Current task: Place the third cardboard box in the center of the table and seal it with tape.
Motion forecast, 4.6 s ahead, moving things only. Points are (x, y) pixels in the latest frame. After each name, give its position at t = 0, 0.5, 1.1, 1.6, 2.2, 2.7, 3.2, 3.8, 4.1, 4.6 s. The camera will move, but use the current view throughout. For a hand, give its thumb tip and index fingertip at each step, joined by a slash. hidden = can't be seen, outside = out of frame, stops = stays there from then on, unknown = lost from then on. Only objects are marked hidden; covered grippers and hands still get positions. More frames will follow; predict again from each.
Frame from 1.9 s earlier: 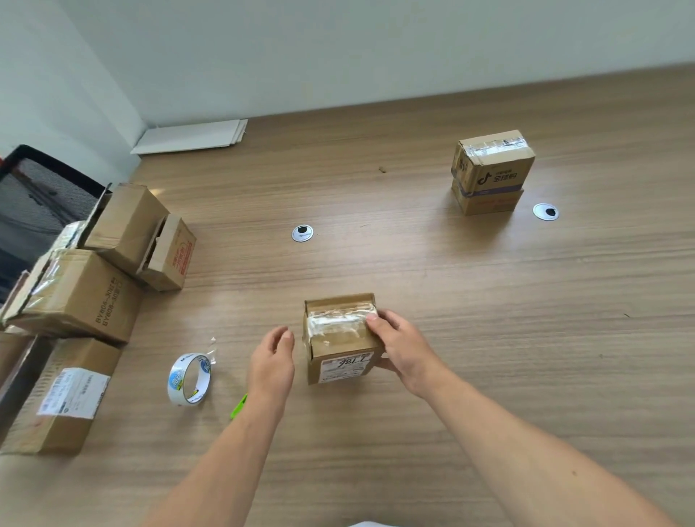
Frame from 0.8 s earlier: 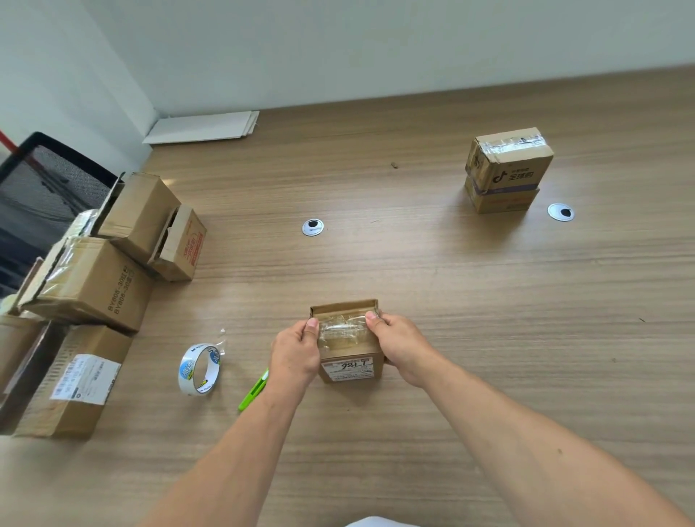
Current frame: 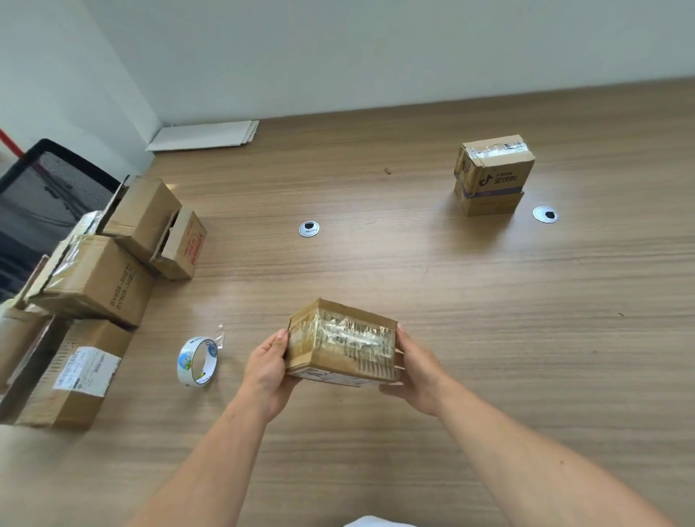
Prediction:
small taped cardboard box with shipping label: (342, 343) (342, 340) (332, 335) (362, 322) (473, 301) (492, 262) (487, 226) (487, 219) stops
left hand: (288, 334)/(304, 335) (287, 338)/(299, 344) (275, 328)/(295, 328) (312, 312)/(334, 318) (441, 285)/(454, 289) (469, 238)/(473, 251) (466, 200)/(466, 216) (451, 212)/(450, 219) (430, 247)/(428, 252) (345, 327)/(345, 323)
right hand: (394, 328)/(371, 345) (379, 322)/(361, 333) (368, 329)/(360, 327) (400, 316)/(392, 313) (520, 292)/(505, 291) (537, 249)/(524, 249) (526, 212)/(517, 213) (539, 219)/(527, 221) (503, 252)/(494, 258) (401, 306)/(394, 310)

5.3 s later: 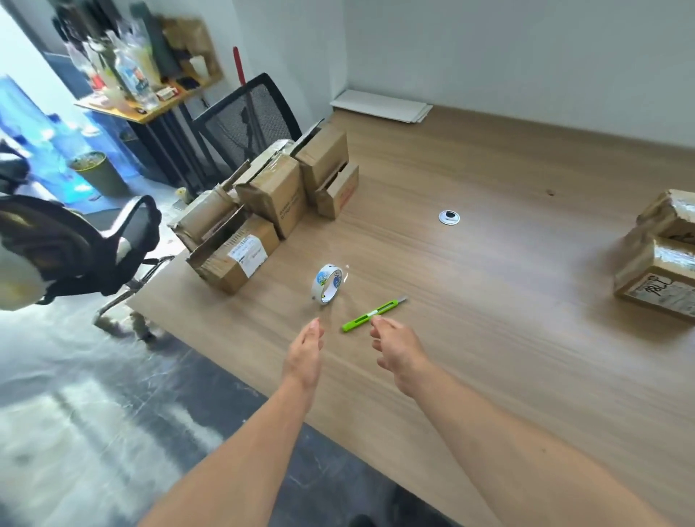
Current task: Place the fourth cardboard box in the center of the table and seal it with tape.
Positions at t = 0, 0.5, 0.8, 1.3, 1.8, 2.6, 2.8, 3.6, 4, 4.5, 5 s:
long cardboard box with red print and barcode label: (235, 251) (235, 251) (235, 251) (235, 251) (239, 250) (294, 238) (334, 233) (454, 286) (466, 303) (472, 305) (482, 308)
left hand: (315, 324)/(319, 320) (280, 298)/(287, 296) (230, 286)/(235, 290) (179, 256)/(188, 266) (197, 255)/(212, 263) (252, 245)/(263, 249) (290, 236)/(300, 243) (418, 289)/(419, 295) (435, 312)/(430, 318) (452, 255)/(451, 257) (445, 270)/(450, 280)
right hand: (373, 317)/(365, 333) (326, 300)/(319, 310) (280, 287)/(276, 304) (256, 258)/(256, 265) (248, 257)/(253, 257) (307, 248)/(305, 246) (347, 245)/(344, 242) (477, 301)/(474, 298) (495, 320)/(491, 314) (513, 344)/(493, 356) (540, 330)/(519, 337)

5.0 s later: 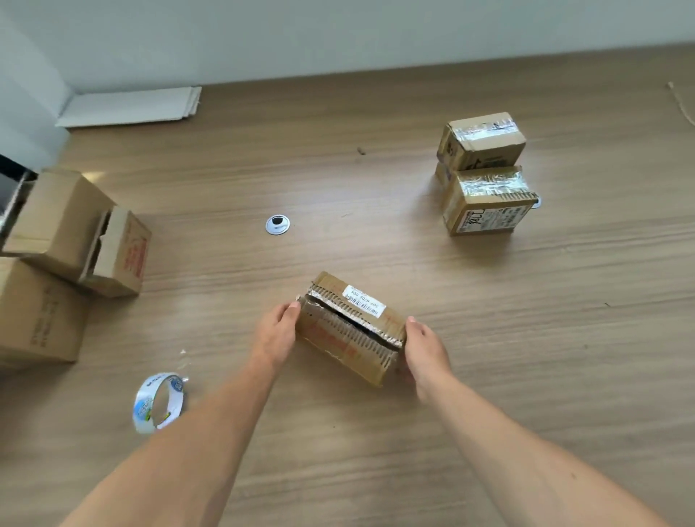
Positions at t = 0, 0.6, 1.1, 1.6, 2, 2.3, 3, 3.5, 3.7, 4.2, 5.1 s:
long cardboard box with red print and barcode label: (351, 327) (329, 351) (335, 354) stops
roll of clear tape: (159, 402) (159, 402) (159, 402) (160, 395) (154, 378) (158, 375) (260, 332) (328, 343) (336, 344) (343, 344) (345, 351)
left hand: (296, 304)/(307, 310) (287, 368)/(279, 366) (185, 349)/(182, 342) (153, 375)/(167, 396) (136, 360)/(138, 391) (142, 354)/(121, 391) (265, 303)/(247, 339) (344, 319)/(321, 334) (356, 316)/(334, 333) (362, 322)/(346, 334) (365, 322)/(350, 329)
right hand: (410, 317)/(397, 330) (378, 308)/(365, 316) (296, 281)/(289, 271) (192, 381)/(187, 399) (180, 359)/(168, 374) (192, 351)/(185, 356) (312, 309)/(307, 312) (401, 321)/(396, 329) (406, 324)/(400, 327) (407, 329)/(401, 331) (387, 334)/(393, 336)

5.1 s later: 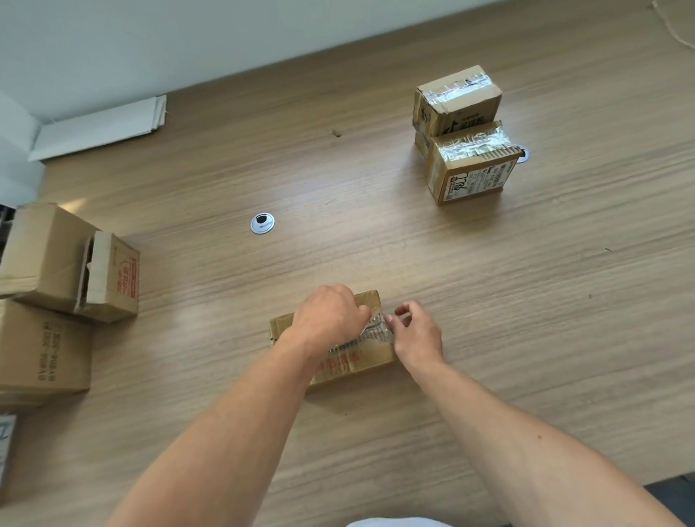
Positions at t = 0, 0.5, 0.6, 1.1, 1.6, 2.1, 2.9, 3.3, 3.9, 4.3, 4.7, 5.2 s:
roll of clear tape: (343, 339) (341, 340) (341, 339) (345, 331) (323, 332) (315, 335) (284, 345) (275, 349) (252, 352) (246, 359) (249, 366) (253, 368)
left hand: (359, 307)/(345, 316) (358, 306)/(343, 317) (358, 305)/(344, 318) (358, 306)/(340, 334) (334, 316)/(313, 338) (321, 322)/(299, 346) (289, 330)/(262, 353) (271, 335)/(252, 366) (265, 330)/(230, 354) (266, 337)/(228, 363) (269, 343)/(239, 368) (270, 344)/(247, 368)
right hand: (386, 315)/(393, 316) (388, 311)/(384, 315) (388, 305)/(381, 317) (368, 299)/(358, 289) (366, 298)/(360, 295) (365, 298)/(360, 295) (366, 297)/(362, 293) (366, 295)/(361, 293) (366, 295)/(361, 292) (367, 295)/(362, 292) (367, 296)/(363, 291) (344, 311)/(363, 287)

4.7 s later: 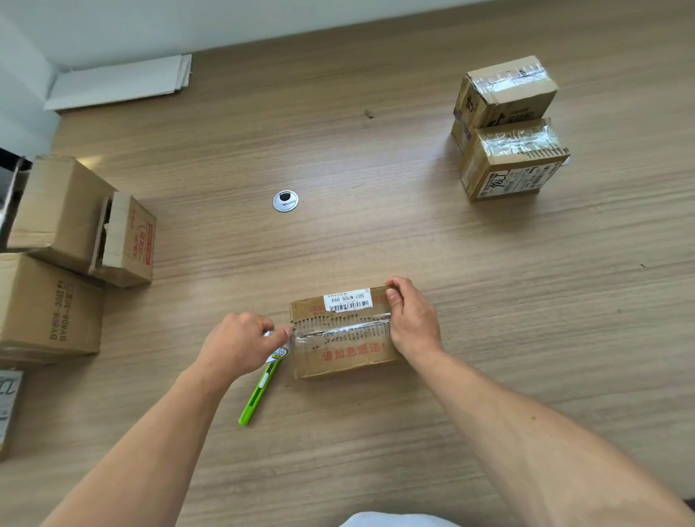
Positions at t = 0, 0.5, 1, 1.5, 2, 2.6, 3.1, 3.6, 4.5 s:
long cardboard box with red print and barcode label: (344, 331) (346, 330) (354, 333) (360, 330) (357, 321) (355, 324) (369, 328) (369, 320) (370, 320)
roll of clear tape: (269, 348) (272, 349) (280, 354) (284, 345) (302, 330) (368, 310) (386, 307) (340, 314) (306, 327)
left hand: (288, 326)/(256, 348) (288, 326)/(263, 349) (295, 329)/(272, 355) (301, 325)/(276, 347) (294, 315)/(287, 336) (379, 289)/(370, 310) (394, 268)/(380, 308) (352, 272)/(343, 310) (317, 292)/(300, 324)
right hand: (393, 287)/(387, 282) (368, 301)/(388, 278) (349, 322)/(402, 273) (378, 307)/(405, 277) (398, 304)/(408, 281) (387, 277)/(379, 272) (372, 271)/(364, 255) (378, 266)/(372, 251) (380, 268)/(372, 254)

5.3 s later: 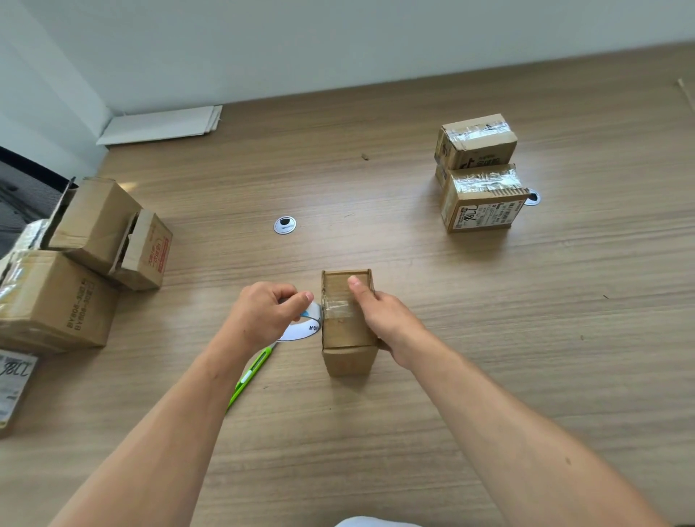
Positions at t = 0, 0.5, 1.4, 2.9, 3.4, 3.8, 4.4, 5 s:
long cardboard box with red print and barcode label: (349, 322) (338, 330) (329, 349) (324, 352) stops
roll of clear tape: (295, 322) (302, 325) (367, 335) (328, 339) (308, 340) (309, 341) (290, 343) (278, 349)
left hand: (306, 293)/(292, 319) (313, 298)/(294, 325) (374, 325)/(365, 340) (326, 320)/(312, 348) (315, 320)/(305, 344) (309, 325)/(293, 352) (298, 327)/(287, 348) (279, 331)/(265, 356)
right hand: (349, 271)/(348, 303) (352, 301)/(337, 319) (370, 318)/(368, 317) (361, 331)/(360, 329) (362, 329)/(363, 330) (351, 331)/(364, 338) (347, 327)/(380, 316) (335, 332)/(384, 313)

